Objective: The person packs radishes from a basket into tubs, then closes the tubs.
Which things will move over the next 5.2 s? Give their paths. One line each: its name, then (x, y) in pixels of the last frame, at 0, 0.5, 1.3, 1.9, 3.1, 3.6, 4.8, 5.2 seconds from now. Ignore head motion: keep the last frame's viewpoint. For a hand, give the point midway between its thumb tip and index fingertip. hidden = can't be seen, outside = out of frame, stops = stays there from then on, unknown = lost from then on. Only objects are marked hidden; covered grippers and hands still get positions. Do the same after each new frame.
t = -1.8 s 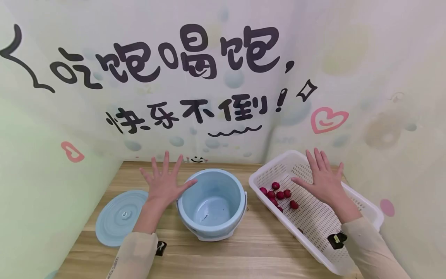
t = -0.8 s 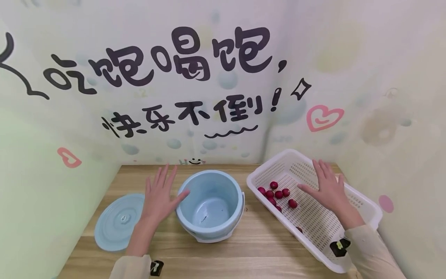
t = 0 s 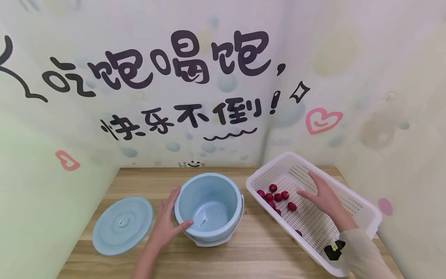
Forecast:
red radish: (292, 207) (292, 207) (289, 207) (291, 209) (293, 208) (294, 200) (271, 187) (255, 190)
right hand: (302, 181) (294, 198) (290, 207) (288, 208) (290, 206) (291, 199) (270, 186) (255, 188)

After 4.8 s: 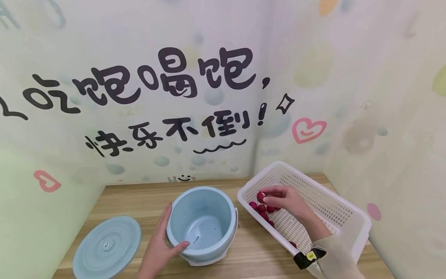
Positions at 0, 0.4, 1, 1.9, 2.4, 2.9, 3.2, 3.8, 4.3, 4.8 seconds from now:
red radish: (261, 197) (246, 201) (216, 212) (213, 233) stops
right hand: (261, 196) (246, 198) (217, 209) (214, 209) (217, 207) (248, 189) (272, 179) (279, 199) (275, 205) (276, 207)

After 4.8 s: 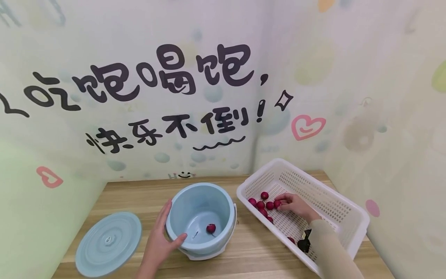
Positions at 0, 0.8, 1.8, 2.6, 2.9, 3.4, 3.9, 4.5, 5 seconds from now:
red radish: (277, 204) (276, 201) (273, 190) (258, 190) (249, 195) (233, 203) (224, 215) (225, 228) (225, 228)
right hand: (275, 204) (274, 200) (274, 190) (257, 189) (249, 193) (232, 201) (226, 204) (243, 196) (259, 190)

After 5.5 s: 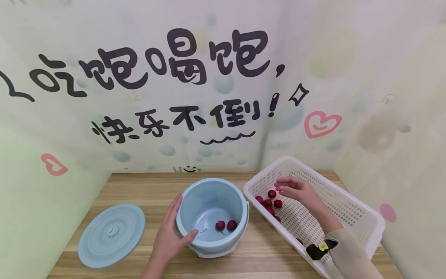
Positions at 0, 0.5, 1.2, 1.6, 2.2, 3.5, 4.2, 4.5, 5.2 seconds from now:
red radish: (278, 204) (278, 204) (279, 204) (279, 205) (279, 203) (262, 191) (239, 199) (235, 204) hidden
right hand: (278, 185) (281, 194) (278, 204) (277, 205) (278, 202) (264, 190) (240, 197) (235, 202) (233, 204)

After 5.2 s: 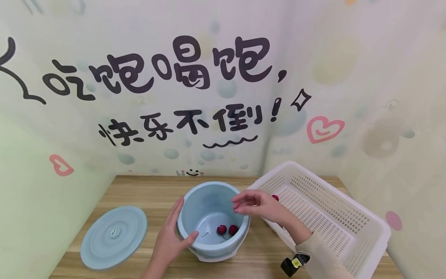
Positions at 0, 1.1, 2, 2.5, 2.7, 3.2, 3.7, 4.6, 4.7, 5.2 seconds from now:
red radish: (273, 216) (273, 216) (273, 216) (272, 217) (272, 217) (274, 211) (277, 204) (274, 197) (273, 196) (264, 194)
right hand: (235, 206) (274, 191) (268, 218) (270, 218) (271, 216) (275, 210) (277, 203) (274, 195) (273, 195) (264, 191)

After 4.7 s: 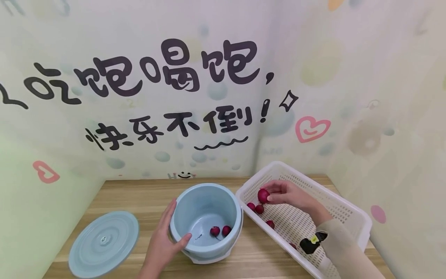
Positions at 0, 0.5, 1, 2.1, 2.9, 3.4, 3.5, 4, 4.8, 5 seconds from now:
red radish: (263, 196) (255, 194) (241, 197) (223, 208) (205, 244) stops
right hand: (264, 195) (255, 191) (241, 195) (226, 203) (258, 189) (264, 193) (265, 194) (271, 222) (269, 228) (269, 226)

